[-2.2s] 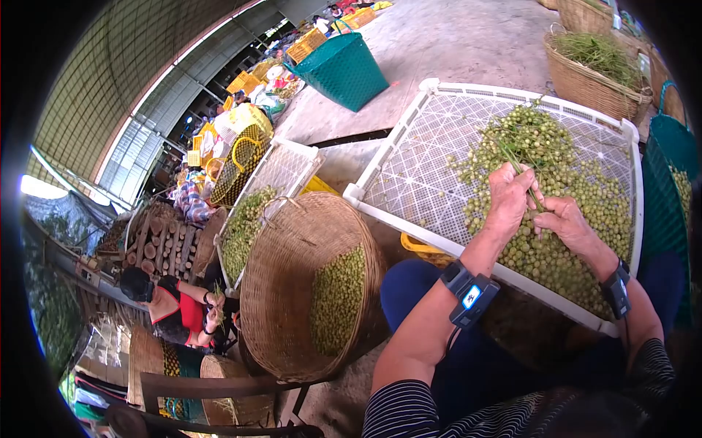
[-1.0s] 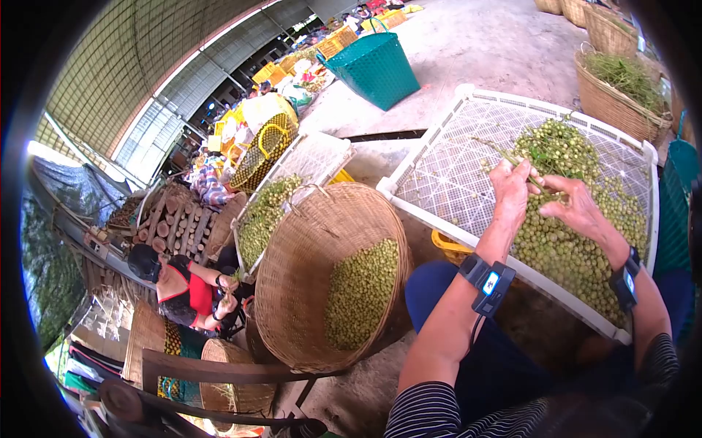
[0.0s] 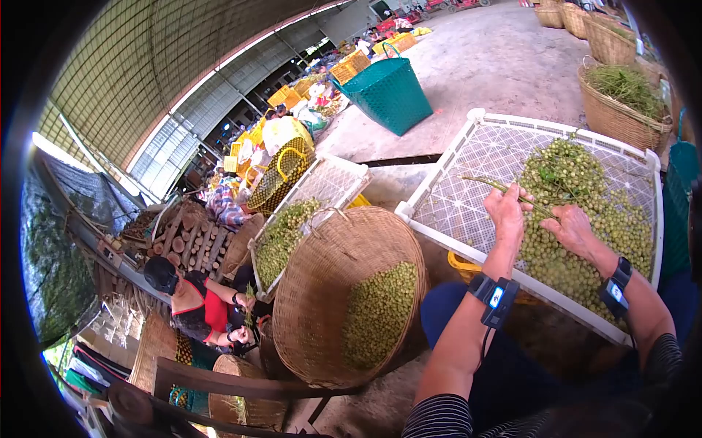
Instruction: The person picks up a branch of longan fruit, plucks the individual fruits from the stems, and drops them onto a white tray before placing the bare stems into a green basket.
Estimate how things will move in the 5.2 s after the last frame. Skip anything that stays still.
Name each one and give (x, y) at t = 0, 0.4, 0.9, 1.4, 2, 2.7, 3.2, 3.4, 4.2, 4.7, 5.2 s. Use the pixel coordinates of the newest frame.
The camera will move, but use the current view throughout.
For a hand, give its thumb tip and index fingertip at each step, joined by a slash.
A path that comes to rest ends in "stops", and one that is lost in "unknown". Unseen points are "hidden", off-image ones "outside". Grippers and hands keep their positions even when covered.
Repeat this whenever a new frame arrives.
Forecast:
bunch of green longan stems: (516, 195) (504, 193) (518, 191) (532, 195) (502, 192) (509, 205) (516, 196) (517, 202) (567, 208) (567, 201) (560, 196)
leafy longan branch with fruit: hidden hidden hidden hidden (565, 180) (565, 180) (563, 176) (569, 176) (578, 237) (568, 230) hidden
left hand: (517, 185)/(518, 187) (503, 182)/(505, 185) (519, 184)/(522, 187) (530, 182)/(535, 190) (492, 169)/(500, 179) (501, 176)/(509, 187) (510, 175)/(519, 190) (519, 176)/(520, 191) (577, 217)/(579, 211) (578, 212)/(576, 214) (574, 201)/(572, 201)
right hand: (549, 225)/(560, 223) (556, 232)/(562, 233) (553, 226)/(558, 200) (556, 217)/(555, 220) (559, 222)/(557, 222) (557, 238)/(551, 240) (577, 179)/(578, 180) (589, 174)/(589, 179) (602, 204)/(606, 206) (588, 175)/(584, 178) (573, 221)/(577, 220)

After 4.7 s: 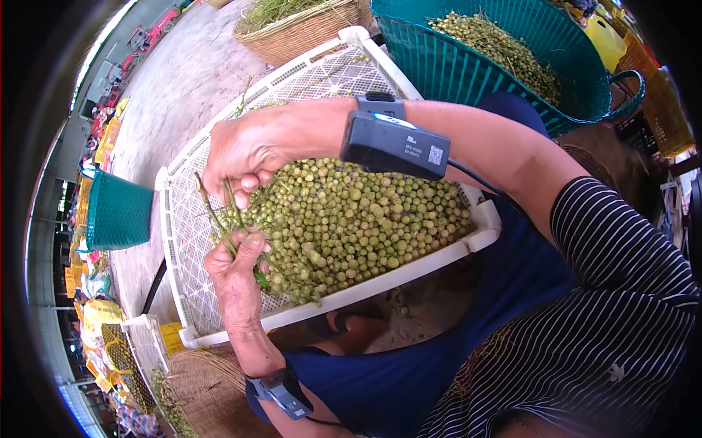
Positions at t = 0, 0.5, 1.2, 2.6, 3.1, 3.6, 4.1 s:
bunch of green longan stems: (233, 243) (220, 249) (214, 256) (203, 269) (203, 268) (206, 272) (197, 279)
left hand: (255, 235)/(258, 238) (239, 233)/(240, 233) (225, 240)/(227, 237) (192, 250)/(198, 251) (190, 251)/(198, 251) (178, 248)/(192, 247) (174, 255)/(186, 258)
right hand: (219, 193)/(224, 197) (261, 249)/(267, 236) (276, 211)/(261, 203) (258, 261)/(255, 258) (267, 242)/(273, 239) (258, 272)/(248, 265) (284, 234)/(291, 227)

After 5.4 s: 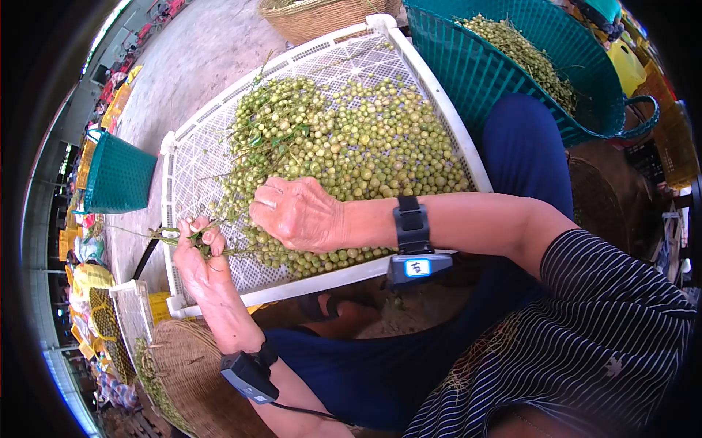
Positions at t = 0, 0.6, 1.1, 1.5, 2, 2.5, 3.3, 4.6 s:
bunch of green longan stems: (195, 238) (201, 237) (203, 233) (212, 227) (213, 224) (185, 243) (180, 252) (180, 250)
left hand: (180, 220)/(189, 222) (179, 216)/(191, 217) (183, 214)/(195, 215) (195, 207)/(205, 209) (194, 207)/(204, 209) (164, 222)/(175, 223) (160, 230)/(171, 235) (165, 232)/(172, 237)
right hand: (272, 223)/(270, 216) (266, 238)/(268, 233) (274, 228)/(276, 230) (258, 242)/(283, 234) (276, 224)/(280, 230) (295, 190)/(298, 193) (292, 197)/(291, 207) (301, 185)/(312, 197)

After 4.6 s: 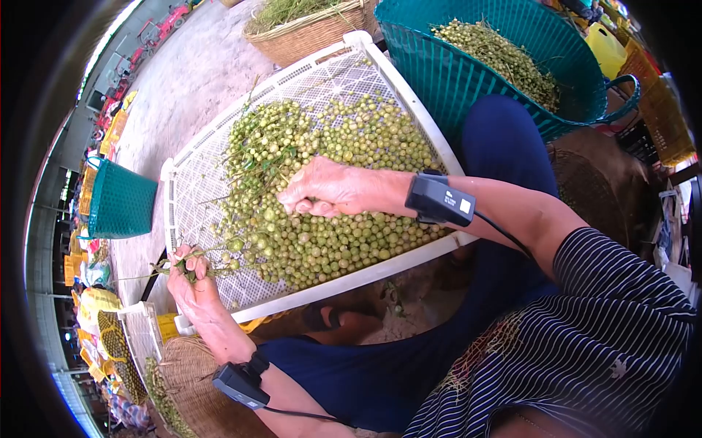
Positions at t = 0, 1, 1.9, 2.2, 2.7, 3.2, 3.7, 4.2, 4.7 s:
bunch of green longan stems: (184, 268) (200, 248) (258, 227) (257, 224) (269, 209) (253, 215) (238, 222) (249, 209) (256, 206)
left hand: (170, 253)/(176, 257) (183, 227)/(192, 230) (270, 212)/(269, 214) (267, 208)/(267, 212) (291, 203)/(291, 208) (259, 195)/(259, 199) (233, 198)/(241, 205) (245, 187)/(255, 195) (249, 181)/(262, 194)
right hand: (287, 204)/(298, 213) (338, 197)/(338, 176) (467, 148)/(468, 149) (326, 185)/(325, 183) (286, 191)/(291, 193) (297, 213)/(299, 216) (309, 191)/(303, 198) (299, 214)/(298, 222) (299, 217)/(297, 228)

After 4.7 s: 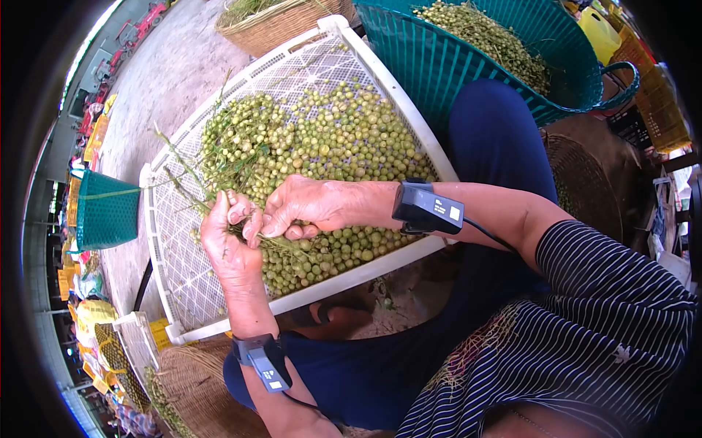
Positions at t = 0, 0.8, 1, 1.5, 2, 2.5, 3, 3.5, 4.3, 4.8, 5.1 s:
bunch of green longan stems: (225, 219) (213, 226) (218, 224) (210, 230) (191, 242) (221, 222) (217, 226) (218, 225) (199, 243) (211, 237) (209, 237)
left hand: (215, 192)/(230, 205) (205, 198)/(217, 210) (207, 197)/(219, 208) (198, 201)/(209, 210) (176, 216)/(190, 221) unknown
right hand: (271, 227)/(271, 237) (278, 219)/(277, 213) (271, 231)/(266, 227) (272, 210)/(275, 207) (278, 221)/(277, 223) (269, 231)/(271, 233) (266, 230)/(273, 234) (268, 246)/(268, 242) (276, 235)/(264, 208) (273, 238)/(281, 233) (275, 236)/(291, 222)

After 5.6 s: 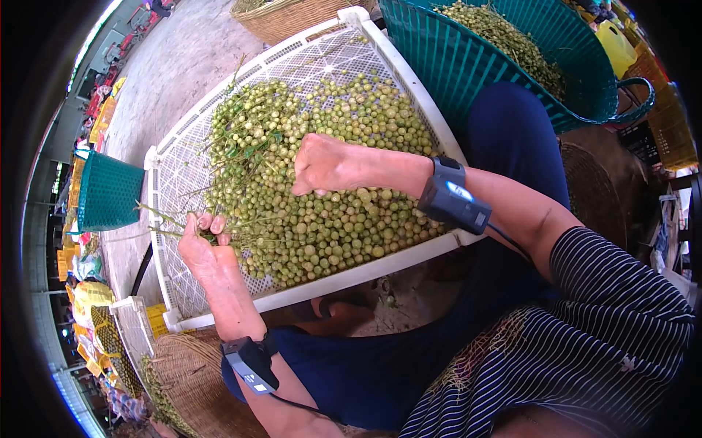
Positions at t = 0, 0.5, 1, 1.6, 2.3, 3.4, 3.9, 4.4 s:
bunch of green longan stems: (203, 233) (213, 234) (210, 235) (165, 295) (169, 304) (199, 223) (196, 234) (215, 219)
longan branch with fruit: (245, 166) (245, 166) (245, 166) (245, 166) (233, 181) (239, 211) (239, 229) (256, 217)
left hand: (188, 212)/(196, 218) (198, 211)/(204, 218) (195, 211)/(200, 219) (148, 277)/(160, 269) (168, 272)/(174, 280) (214, 195)/(217, 206) (211, 208)/(213, 218) (234, 198)/(236, 208)
right hand: (298, 194)/(314, 195) (277, 234)/(287, 227) (278, 244)/(287, 237) (282, 149)/(289, 158) (264, 167)/(274, 170) (250, 208)/(266, 203) (273, 168)/(287, 173) (267, 197)/(265, 198)

